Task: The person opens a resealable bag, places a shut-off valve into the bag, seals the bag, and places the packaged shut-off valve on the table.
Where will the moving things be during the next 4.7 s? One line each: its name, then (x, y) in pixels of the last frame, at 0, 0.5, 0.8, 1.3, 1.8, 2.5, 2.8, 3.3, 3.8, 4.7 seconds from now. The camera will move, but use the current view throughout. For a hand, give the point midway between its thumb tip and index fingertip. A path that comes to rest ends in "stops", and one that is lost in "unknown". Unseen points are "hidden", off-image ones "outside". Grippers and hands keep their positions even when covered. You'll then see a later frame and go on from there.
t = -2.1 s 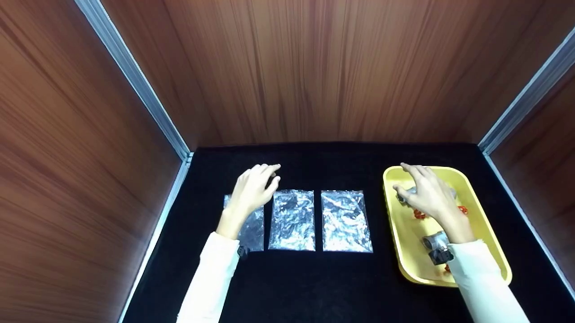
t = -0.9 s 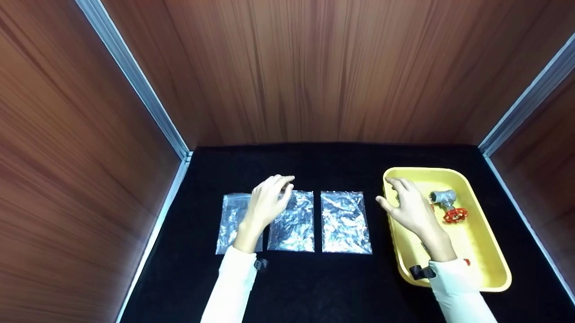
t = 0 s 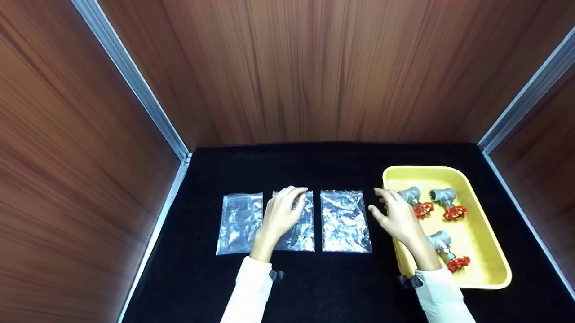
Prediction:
left hand: (310, 190) (318, 199) (321, 202) (320, 209) (324, 212) (324, 215) (324, 215) (324, 216) (324, 215) (326, 211)
right hand: (376, 195) (370, 200) (368, 203) (368, 205) (367, 210) (369, 213) (367, 212) (366, 214) stops

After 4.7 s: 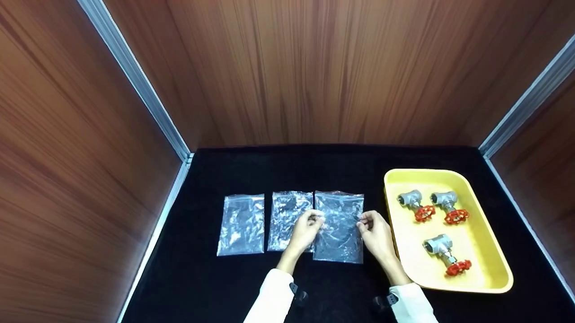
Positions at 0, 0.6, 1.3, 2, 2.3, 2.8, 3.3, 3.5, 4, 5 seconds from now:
left hand: (328, 213) (328, 215) (330, 214) (326, 204) (326, 203) (339, 204) (347, 201) (348, 202) (347, 204) (352, 214)
right hand: (365, 218) (365, 208) (365, 200) (369, 201) (368, 202) (363, 206) (355, 212) (352, 214) (353, 205) (352, 206)

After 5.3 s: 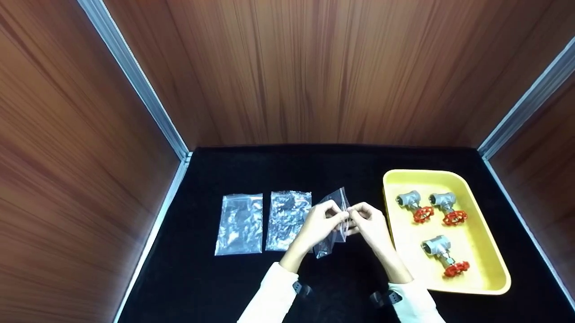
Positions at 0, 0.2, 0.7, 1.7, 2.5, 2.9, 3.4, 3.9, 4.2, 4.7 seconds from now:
left hand: (349, 213) (348, 213) (340, 213) (323, 210) (334, 206) (336, 214) (335, 226) stops
right hand: (353, 209) (353, 210) (357, 211) (365, 214) (357, 215) (356, 215) (359, 214) (359, 217) (359, 216) (364, 213)

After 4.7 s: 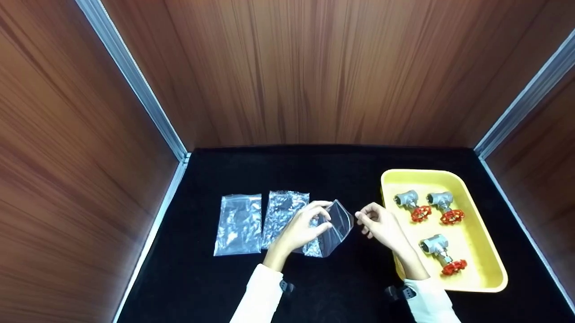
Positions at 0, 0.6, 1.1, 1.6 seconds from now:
right hand: (362, 212) (381, 198) (397, 189) (407, 185)

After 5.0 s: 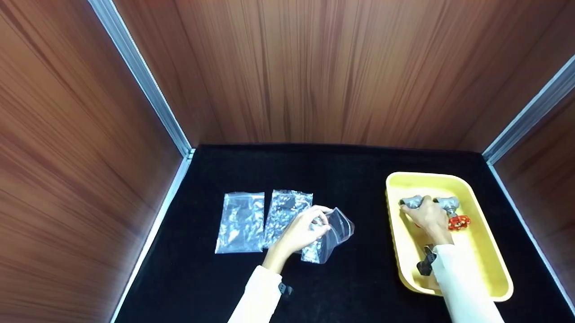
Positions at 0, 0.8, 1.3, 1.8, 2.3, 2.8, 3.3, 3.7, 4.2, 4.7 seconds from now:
metal shut-off valve with red handwheel: (420, 210) (423, 209) (424, 209) (424, 208) (419, 207) (415, 207) (408, 207) (400, 208) (389, 212) (381, 214)
right hand: (417, 201) (421, 203) (424, 201) (424, 200) (419, 199) (415, 200) (406, 200) (398, 204) (388, 209) (378, 213)

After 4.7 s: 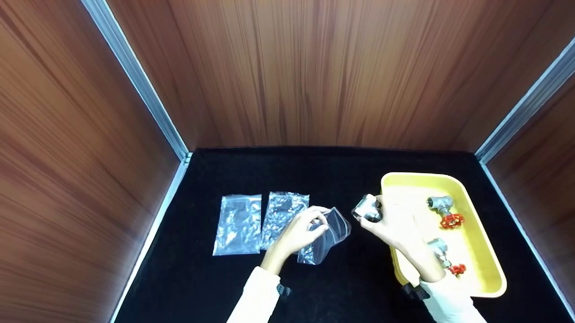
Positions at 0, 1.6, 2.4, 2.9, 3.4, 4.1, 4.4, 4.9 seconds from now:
clear resealable plastic bag: hidden (322, 238) (320, 241) (321, 241) (322, 242) (321, 247) (323, 250) (324, 251)
metal shut-off valve with red handwheel: (376, 213) (353, 226) (348, 230) (344, 232) (340, 235) (333, 240) stops
right hand: (373, 211) (349, 221) (345, 228) (344, 231) stops

